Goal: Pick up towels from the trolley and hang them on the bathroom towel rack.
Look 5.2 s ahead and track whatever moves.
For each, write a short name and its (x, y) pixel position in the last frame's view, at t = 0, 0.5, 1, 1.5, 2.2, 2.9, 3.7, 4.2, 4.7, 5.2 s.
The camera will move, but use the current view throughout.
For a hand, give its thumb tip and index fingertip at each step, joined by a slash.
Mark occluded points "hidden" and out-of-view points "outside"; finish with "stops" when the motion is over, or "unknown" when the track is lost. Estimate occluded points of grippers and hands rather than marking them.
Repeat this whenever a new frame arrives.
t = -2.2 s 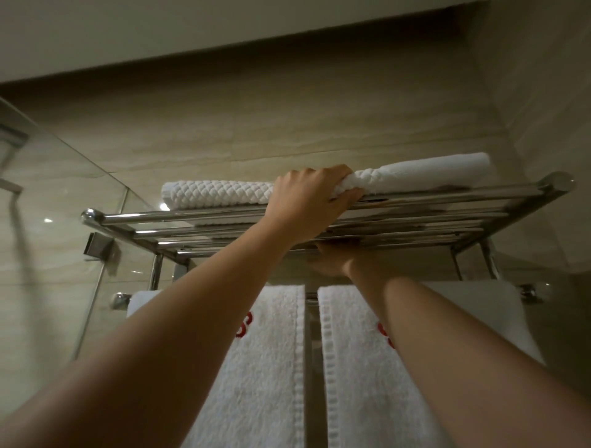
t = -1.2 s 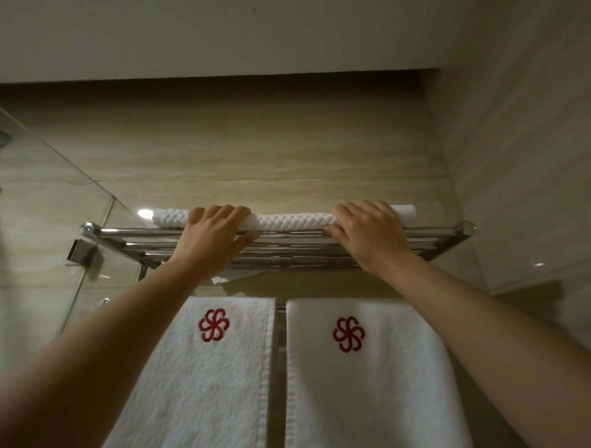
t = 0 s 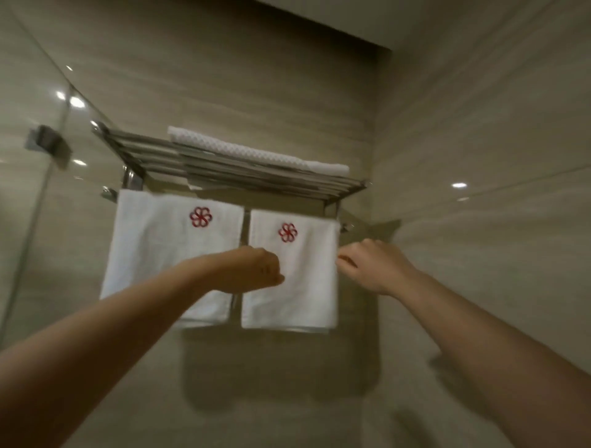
left hand: (282, 276)/(277, 279) outside unknown
right hand: (339, 256)/(355, 271) outside unknown

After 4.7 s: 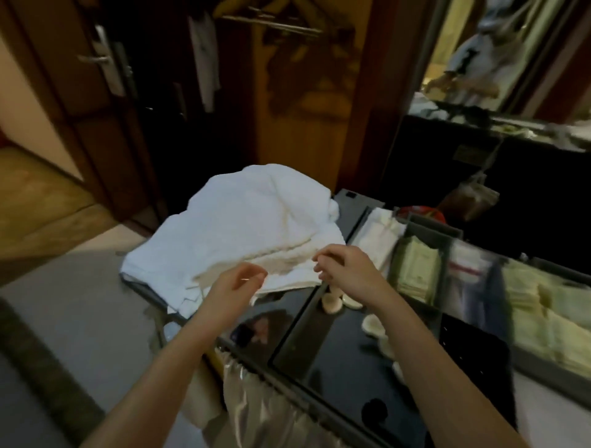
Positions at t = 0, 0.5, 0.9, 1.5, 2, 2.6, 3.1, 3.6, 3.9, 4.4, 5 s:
white textured bath towel: (263, 222) (253, 218) (254, 218) (251, 219) (252, 221) (260, 243) (261, 242) (253, 238) (247, 242) (249, 234) (254, 217)
left hand: (262, 274)/(270, 276) (269, 227)/(266, 211) (281, 227)/(288, 213) (279, 239)/(290, 218) (287, 241)/(294, 218) (252, 209)/(253, 194) (248, 209)/(253, 194) (243, 202)/(248, 190) (202, 189)/(200, 200) (209, 169)/(218, 186) (226, 147)/(228, 159)
right hand: (318, 256)/(311, 263) (299, 227)/(306, 233) (310, 228)/(311, 225) (305, 234)/(310, 230) (315, 243)/(312, 230) (283, 198)/(278, 203) (284, 182)/(279, 174) (256, 188)/(259, 183) (259, 200)/(264, 189) (259, 199)/(268, 190) (273, 169)/(276, 173)

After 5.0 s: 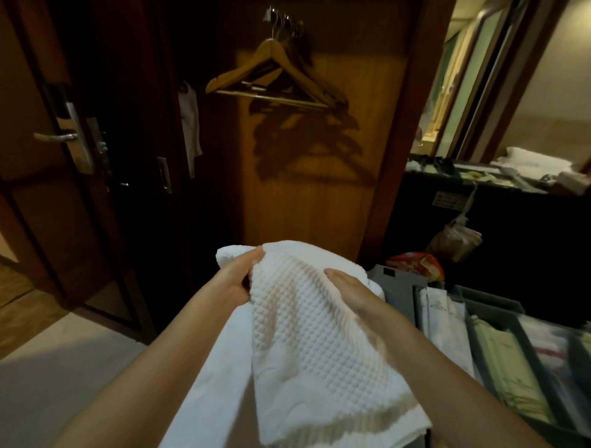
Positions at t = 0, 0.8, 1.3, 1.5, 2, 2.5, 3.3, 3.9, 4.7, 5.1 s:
white textured bath towel: (309, 333) (279, 187) (287, 234) (293, 245) outside hidden hidden hidden hidden hidden
left hand: (270, 251)/(269, 262) (284, 153)/(285, 166) (253, 207)/(260, 213) (234, 224)/(240, 230) unknown
right hand: (327, 269)/(322, 269) (337, 220)/(285, 249) (344, 216)/(319, 226) (355, 221)/(334, 226) (396, 348)/(350, 337) unknown

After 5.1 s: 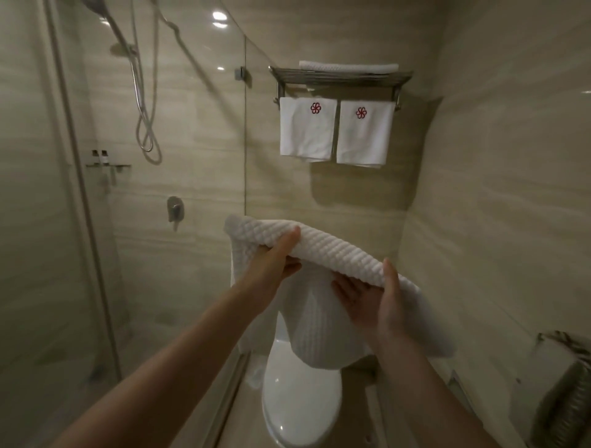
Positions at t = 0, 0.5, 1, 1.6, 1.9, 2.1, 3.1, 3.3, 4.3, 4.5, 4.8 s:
white textured bath towel: (328, 275) (328, 220) (328, 185) (327, 127) (331, 92) (331, 74) (349, 13) (352, 19) (354, 46) (355, 48) (353, 52)
left hand: (300, 229)/(301, 233) (320, 190)/(315, 196) (322, 167)/(317, 167) (319, 112)/(318, 109) (319, 76)/(317, 78) (323, 63)/(317, 65) (333, 39)/(329, 32) (333, 42)/(325, 30) (329, 68)/(329, 61) (344, 62)/(340, 59) (341, 62)/(338, 45)
right hand: (380, 259)/(350, 260) (355, 213)/(329, 225) (344, 182)/(337, 190) (341, 123)/(344, 116) (340, 87)/(347, 77) (341, 65)/(347, 54) (345, 14)/outside (352, 25)/(365, 5) (349, 54)/(359, 46) (349, 53)/(359, 44) (348, 57)/(357, 49)

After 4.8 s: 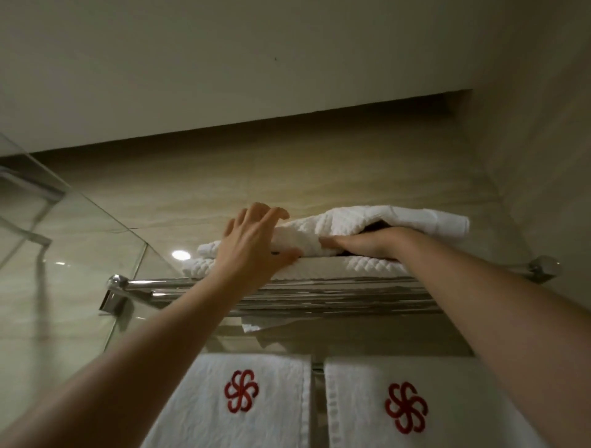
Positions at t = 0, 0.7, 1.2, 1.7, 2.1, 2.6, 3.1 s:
white textured bath towel: (331, 228) (326, 227) (337, 236) (330, 244) (331, 248) (326, 248) (334, 248)
left hand: (300, 249)/(288, 214) (301, 249)/(282, 227) (308, 241)/(292, 249) (248, 240)/(225, 262) (221, 249)/(213, 259) (213, 242)/(206, 249) (301, 237)/(288, 259)
right hand: (318, 236)/(343, 229) (321, 231)/(350, 230) (378, 214)/(396, 233) (439, 232)/(465, 196) (451, 223)/(452, 218) (455, 225)/(454, 236) (419, 227)/(433, 249)

